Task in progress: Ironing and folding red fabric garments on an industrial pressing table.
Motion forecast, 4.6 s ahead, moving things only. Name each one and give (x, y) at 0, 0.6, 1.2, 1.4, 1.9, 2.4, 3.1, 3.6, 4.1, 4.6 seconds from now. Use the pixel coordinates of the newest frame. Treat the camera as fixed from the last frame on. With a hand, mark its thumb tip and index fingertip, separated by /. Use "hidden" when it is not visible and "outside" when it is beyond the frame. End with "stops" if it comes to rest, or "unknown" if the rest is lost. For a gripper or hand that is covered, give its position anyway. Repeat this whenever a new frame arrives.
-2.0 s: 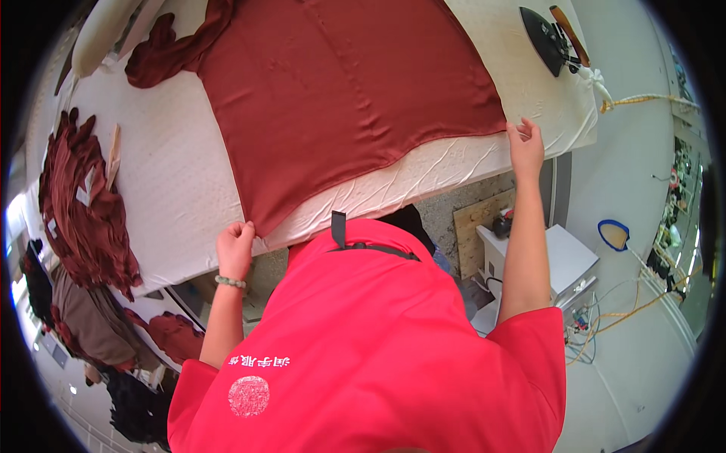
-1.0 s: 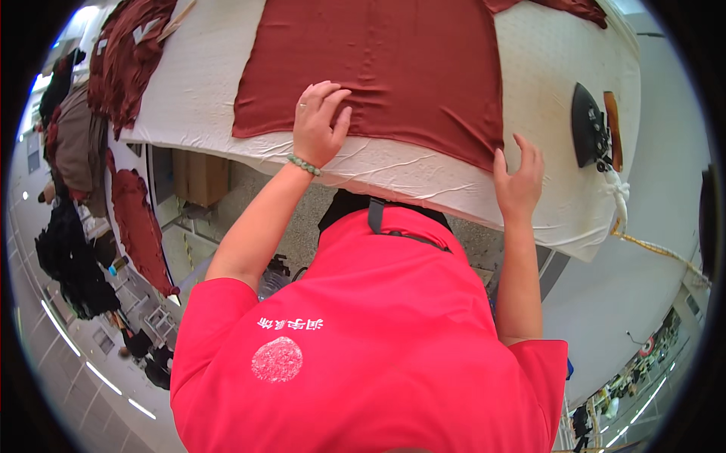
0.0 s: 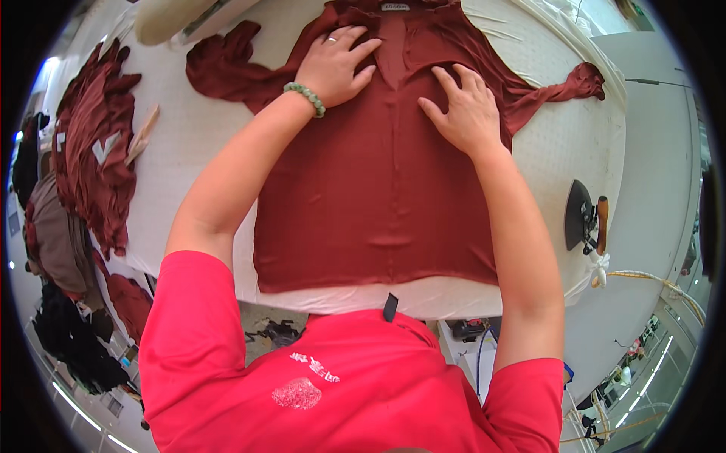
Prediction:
dark red long-sleeved blouse: (391, 147) (393, 116) (391, 121) (389, 123) (395, 140) (391, 155) (387, 159) (388, 156) (390, 168) (399, 177)
left hand: (371, 67)/(376, 40) (413, 25)/(415, 13) (420, 10)/(405, 7) (419, 9)/(405, 7) (403, 115)/(416, 92) (405, 243)/(409, 204) (380, 279)/(384, 275) (381, 275)/(384, 273) (382, 279)/(386, 276) (378, 280)/(381, 278)
right hand: (428, 100)/(440, 67) (351, 221)/(358, 173) unknown

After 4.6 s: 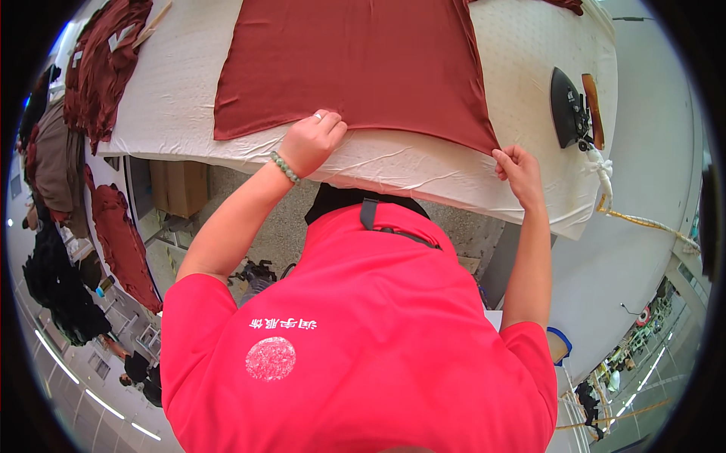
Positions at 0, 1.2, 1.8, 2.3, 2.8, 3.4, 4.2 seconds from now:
dark red long-sleeved blouse: (357, 32) (356, 36) (353, 18) (358, 17) (354, 7) (348, 21) (342, 40)
left hand: (333, 135)/(335, 131) (217, 130)/(213, 139) (334, 73)/(345, 49) outside outside (380, 3)/outside (351, 106)/(370, 76)
right hand: (493, 152)/(495, 161) (346, 129)/(368, 130) (352, 83)/(370, 59) (384, 13)/outside (309, 64)/(323, 31) (392, 38)/(411, 16) (353, 160)/(358, 154)

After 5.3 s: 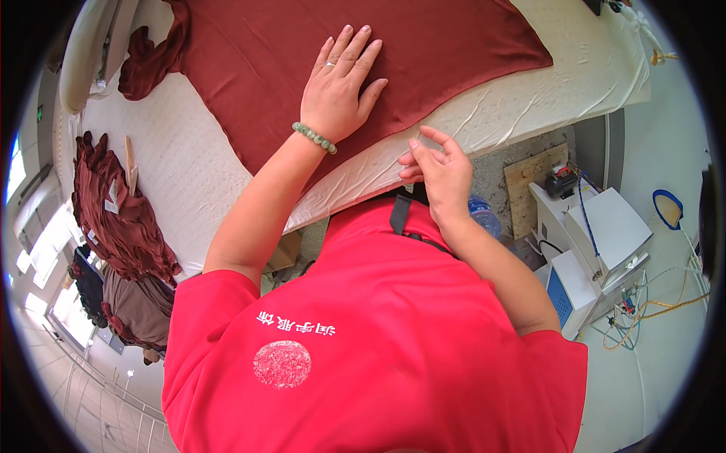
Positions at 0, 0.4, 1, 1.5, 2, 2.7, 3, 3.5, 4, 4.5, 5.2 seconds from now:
dark red long-sleeved blouse: (323, 40) (327, 43) (324, 45) (322, 47) (330, 42) (340, 33) (340, 33) (340, 33) (340, 33) (340, 33) (317, 20)
black steam iron with wooden handle: (599, 5) (599, 5) (599, 5) (599, 5) (599, 5) (599, 5) (599, 5) outside (395, 110) (439, 91) outside
left hand: (381, 79)/(379, 41) (389, 111)/(393, 93) (389, 127)/(389, 119) (379, 94)/(380, 72) (397, 106)/(381, 70) (413, 123)/(373, 98) unknown
right hand: (413, 140)/(418, 127) (408, 140)/(412, 126) (404, 130)/(410, 117) (401, 120)/(398, 128) (407, 123)/(408, 138) (458, 89)/(434, 58) outside outside (422, 93)/(403, 58) (454, 113)/(474, 70) outside

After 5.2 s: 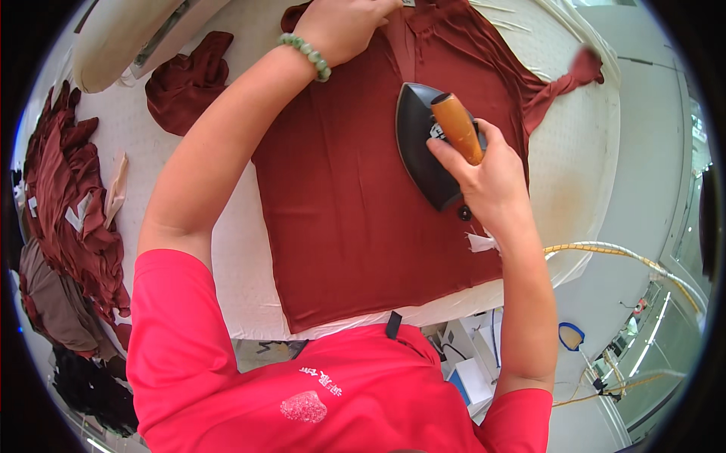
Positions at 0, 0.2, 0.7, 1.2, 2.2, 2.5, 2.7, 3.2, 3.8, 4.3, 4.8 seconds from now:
black steam iron with wooden handle: (437, 144) (432, 149) (415, 93) (444, 137) (427, 98) (430, 104) (436, 214) (437, 186) (446, 174) (505, 232) (566, 216)
left hand: (398, 28)/(406, 2) (384, 24)/(381, 11) (398, 23)/(391, 12) (418, 24)/(404, 16) (391, 32)/(414, 28) (399, 30)/(420, 27) (395, 30)/(414, 25) (311, 196)/(319, 161) (331, 211)/(331, 183) (392, 310)/(390, 298) (402, 281)/(402, 283)
right hand: (439, 144)/(469, 127) (439, 148)/(468, 129) (421, 80)/(443, 85) (455, 123)/(469, 131) (434, 85)/(455, 77) (438, 103)/(461, 91) (442, 249)/(461, 209) (439, 201)/(461, 182) (457, 169)/(474, 152) (516, 237)/(521, 218) (515, 252)/(517, 251)

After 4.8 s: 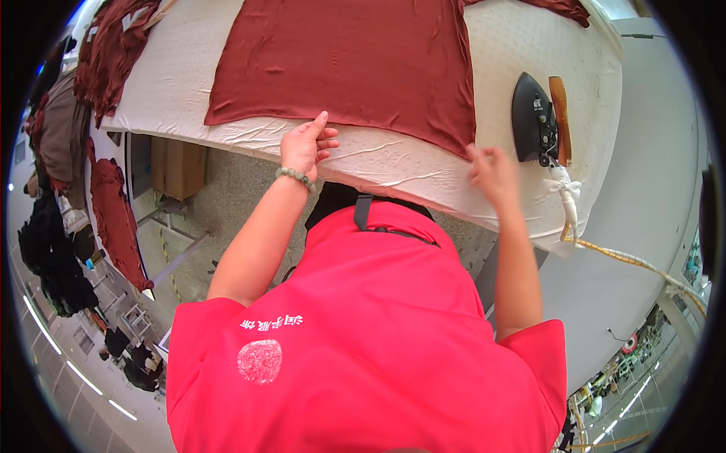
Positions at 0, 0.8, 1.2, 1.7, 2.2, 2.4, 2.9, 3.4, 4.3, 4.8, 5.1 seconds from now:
dark red long-sleeved blouse: (352, 34) (352, 35) (346, 47) (346, 51) (331, 44) (334, 45) (320, 45) (322, 49) (284, 26) (325, 34) (341, 28)
black steam iron with wooden handle: (539, 120) (534, 118) (472, 132) (430, 157) (388, 144) (379, 148) (299, 131) (270, 127) outside (388, 103) (542, 131)
left hand: (323, 116)/(325, 126) (326, 111)/(329, 124) (328, 112)/(330, 124) (331, 113)/(333, 126) (227, 112)/(219, 116) (223, 115)/(216, 117) (222, 122)/(215, 121) (223, 123)/(214, 116) (202, 105)/(203, 111) (213, 113)/(207, 117) (270, 101)/(257, 75)
right hand: (471, 150)/(478, 161) (550, 116)/(566, 117) (484, 133)/(499, 123) (436, 159)/(451, 143) (392, 154)/(412, 130) (381, 154)/(401, 130) (279, 143)/(315, 116) (254, 145)/(277, 130) outside (402, 99)/(422, 87) (546, 122)/(557, 129)

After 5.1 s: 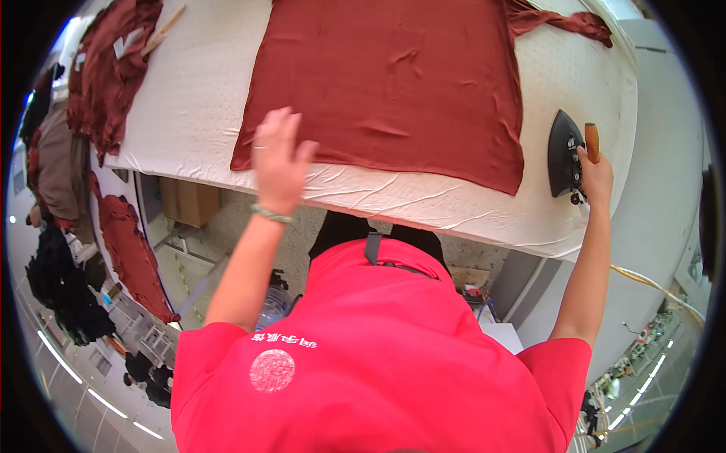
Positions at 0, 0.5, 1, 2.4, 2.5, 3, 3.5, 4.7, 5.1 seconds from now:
dark red long-sleeved blouse: (388, 59) (413, 49) (398, 57) (408, 50) (408, 54) (416, 55) (423, 51) (418, 69) (418, 69)
black steam iron with wooden handle: (571, 155) (573, 160) (573, 160) (573, 160) (573, 160) (573, 160) (573, 160) (526, 181) (523, 173)
left hand: (312, 143)/(295, 115) (413, 159)/(425, 142) (486, 20)/(494, 21) (497, 20)/(495, 15) (500, 22)/(497, 16) (516, 31)/(520, 28) (478, 158)/(500, 149) (502, 188)/(517, 134) (501, 192)/(520, 137)
right hand: (575, 148)/(583, 151) (502, 187)/(504, 189) (496, 197)/(502, 198) (492, 193)/(488, 199) (489, 193)/(485, 199) (493, 196)/(490, 202) (497, 200)/(493, 204) (533, 179)/(544, 164) (534, 172)/(543, 161)

